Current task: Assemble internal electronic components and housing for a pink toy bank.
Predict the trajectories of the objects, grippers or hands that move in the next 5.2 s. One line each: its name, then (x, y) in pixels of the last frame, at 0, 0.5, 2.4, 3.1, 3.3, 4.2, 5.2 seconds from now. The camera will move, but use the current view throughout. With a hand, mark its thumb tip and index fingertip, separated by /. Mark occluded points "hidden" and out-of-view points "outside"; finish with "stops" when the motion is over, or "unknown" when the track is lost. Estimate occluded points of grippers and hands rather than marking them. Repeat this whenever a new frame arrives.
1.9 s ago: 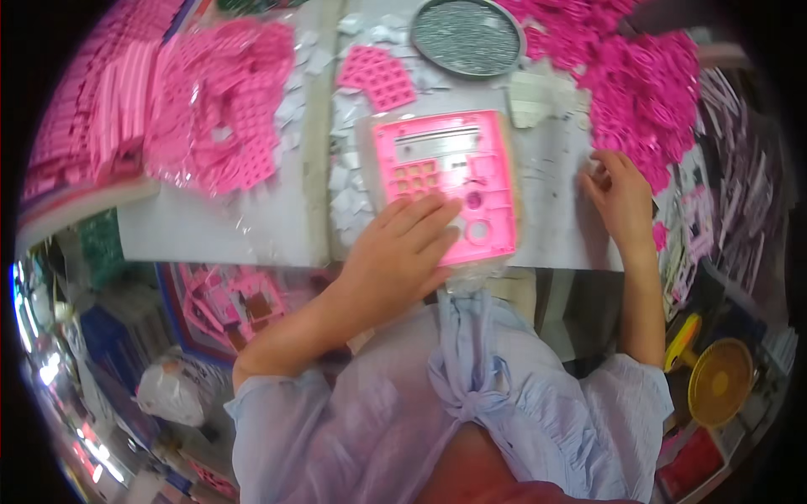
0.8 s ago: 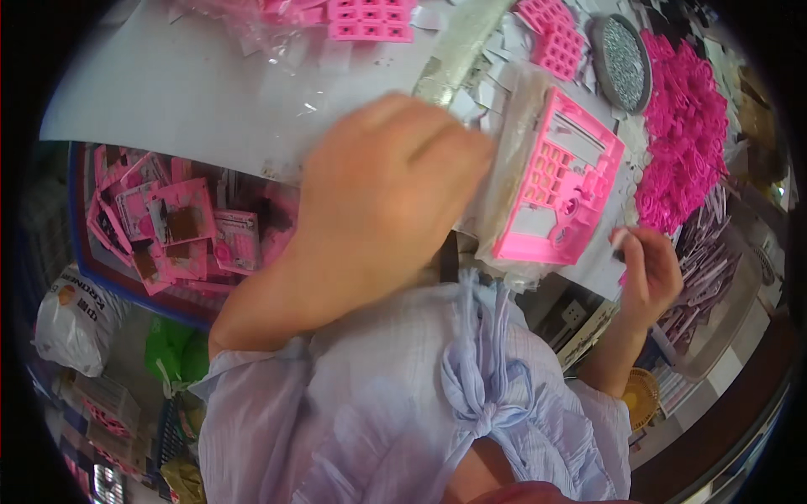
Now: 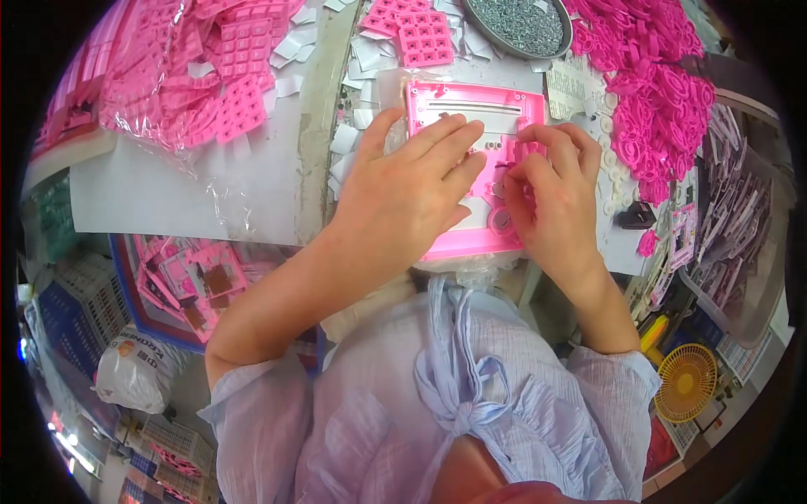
dark gray electric screwdriver: (757, 151) (757, 151) hidden (739, 308) (735, 303) (729, 269) (745, 172)
left hand: (455, 207)/(477, 162) (466, 191)/(479, 150) (527, 26)/(509, 23) (512, 222)/(518, 219) (515, 217)/(520, 216) (475, 234)/(496, 197) (465, 156)/(467, 118)

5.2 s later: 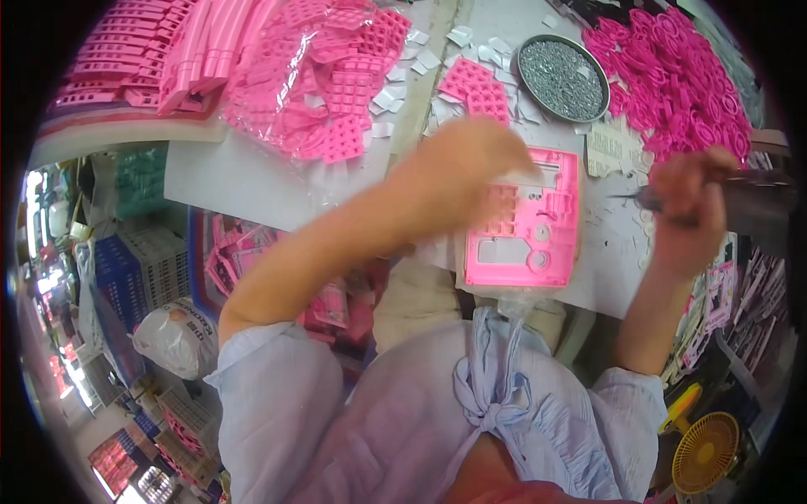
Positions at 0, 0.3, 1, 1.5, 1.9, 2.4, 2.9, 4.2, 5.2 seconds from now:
dark gray electric screwdriver: (738, 202) (749, 163) (756, 131) stops
pink square button keypad: (487, 103) (494, 100) (517, 272) (498, 207) (500, 211) (503, 217) stops
brown and green circuit board with wires: hidden hidden hidden hidden hidden outside (527, 191) (474, 204) (519, 320)
left hand: (511, 202)/(516, 172) (470, 91)/(470, 77) (461, 262)/(476, 219) (418, 223)/(416, 183) outside outside (467, 233)/(496, 204) (459, 224)/(483, 175) (496, 331)/(502, 314)
right hand: (706, 197)/(705, 148) (717, 144)/(745, 125) (517, 258)/(518, 241) (512, 232)/(516, 181) (483, 300)/(487, 208) (486, 297)/(486, 214) (578, 148)/(539, 117) (536, 155)/(496, 205) (559, 358)/(561, 270)

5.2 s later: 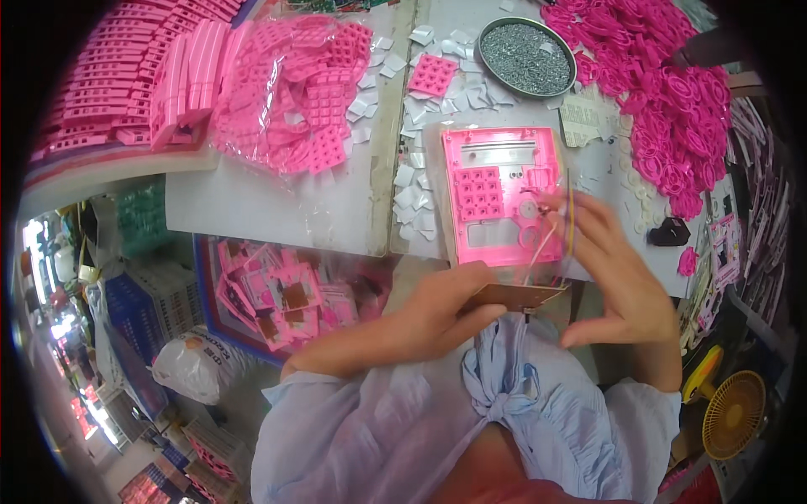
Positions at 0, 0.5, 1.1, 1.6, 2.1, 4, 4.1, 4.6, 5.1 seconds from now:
dark gray electric screwdriver: (716, 48) (716, 48) hidden hidden (685, 46) (679, 191) (671, 188) (627, 160) (610, 162)
brown and green circuit board with wires: (514, 296) (498, 193) (482, 192) stops
left hand: (494, 311)/(497, 293) (469, 310)/(479, 270) (485, 276)/(481, 219) (480, 276)/(484, 216) (523, 167)/(512, 150) (476, 223)/(456, 225) (478, 229)/(456, 231) (475, 231)/(467, 235) (480, 235)/(477, 230)
right hand: (560, 328)/(547, 239) (498, 190)/(486, 161) (505, 212)/(493, 167) (519, 232)/(505, 180) (687, 30)/(670, 9) (631, 205)/(625, 147) (623, 198)/(617, 142) (544, 163)/(550, 128) (529, 167)/(542, 143)

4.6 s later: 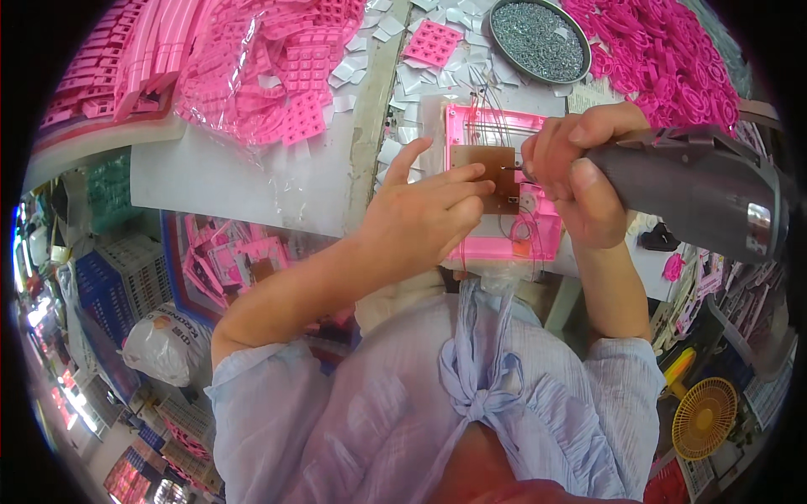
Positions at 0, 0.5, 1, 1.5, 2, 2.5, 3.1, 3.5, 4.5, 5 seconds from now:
dark gray electric screwdriver: (668, 185) (655, 183) (698, 253) (658, 238) (620, 273) (684, 247) (653, 184) (613, 155) hidden hidden
left hand: (465, 220)/(456, 223) (470, 224)/(467, 218) (489, 208)/(494, 202) (531, 24)/(517, 24) (546, 34)/(539, 36) (473, 215)/(475, 209) (470, 226)/(466, 201) (459, 270)/(459, 261) (506, 247)/(515, 238) (463, 195)/(465, 192)
right hand: (567, 163)/(577, 124) (546, 163)/(565, 139) (642, 261)/(628, 194) (569, 236)/(570, 189) (497, 253)/(520, 229) (616, 270)/(598, 192) (542, 179)/(543, 133) (463, 156)/(487, 141) (542, 263)/(543, 221) (504, 213)/(510, 205)

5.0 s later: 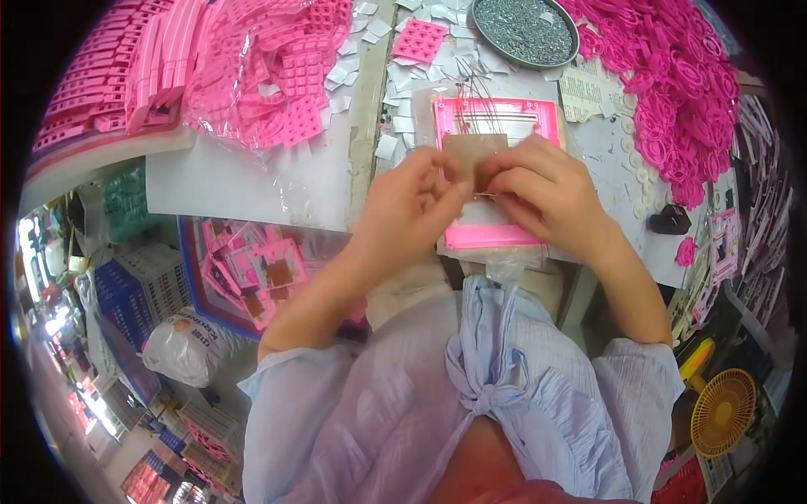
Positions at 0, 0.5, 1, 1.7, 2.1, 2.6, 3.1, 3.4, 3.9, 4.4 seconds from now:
left hand: (458, 182)/(461, 180) (466, 214)/(472, 222) (468, 231)/(469, 219) (468, 221)/(464, 214) (473, 218)/(478, 214) (467, 218)/(473, 212) (475, 203)/(479, 205) (467, 205)/(474, 190) (418, 172)/(414, 131) (420, 175)/(410, 176)
right hand: (501, 198)/(504, 189) (483, 220)/(478, 204) (486, 220)/(470, 184) (495, 220)/(487, 182) (502, 225)/(499, 208) (498, 220)/(494, 207) (492, 237)/(489, 220) (498, 236)/(487, 213) (501, 244)/(485, 218) (484, 243)/(469, 208)

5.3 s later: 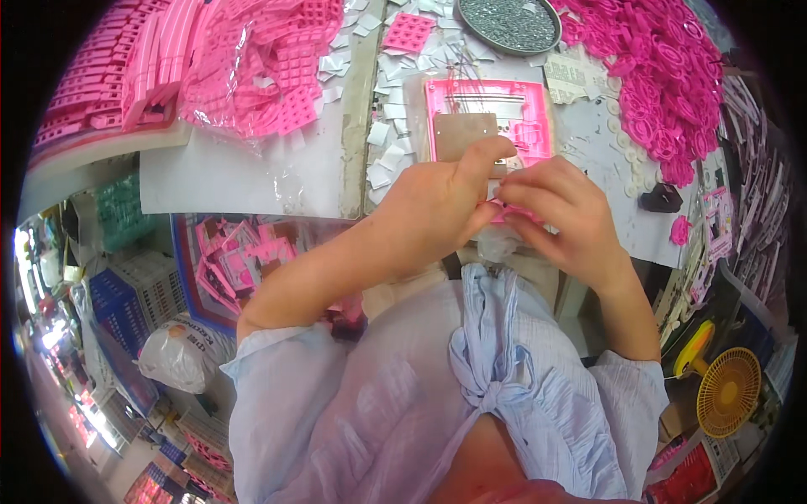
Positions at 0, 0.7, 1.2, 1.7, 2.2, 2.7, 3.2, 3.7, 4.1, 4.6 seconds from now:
left hand: (485, 208)/(503, 146) (522, 184)/(541, 132) (503, 240)/(528, 227) (508, 246)/(536, 222) (451, 76)/(445, 59) (462, 116)/(479, 96) (477, 108)/(479, 102) (495, 132)/(494, 125) (501, 128)/(492, 124) (489, 108)/(480, 98)
right hand: (515, 217)/(509, 195) (543, 236)/(540, 217) (549, 235)/(539, 206) (531, 133)/(531, 119) (484, 125)/(487, 116) (488, 78)/(471, 58) (512, 158)/(510, 148) (525, 158)/(528, 149) (526, 152)/(530, 144) (513, 127)/(517, 116)

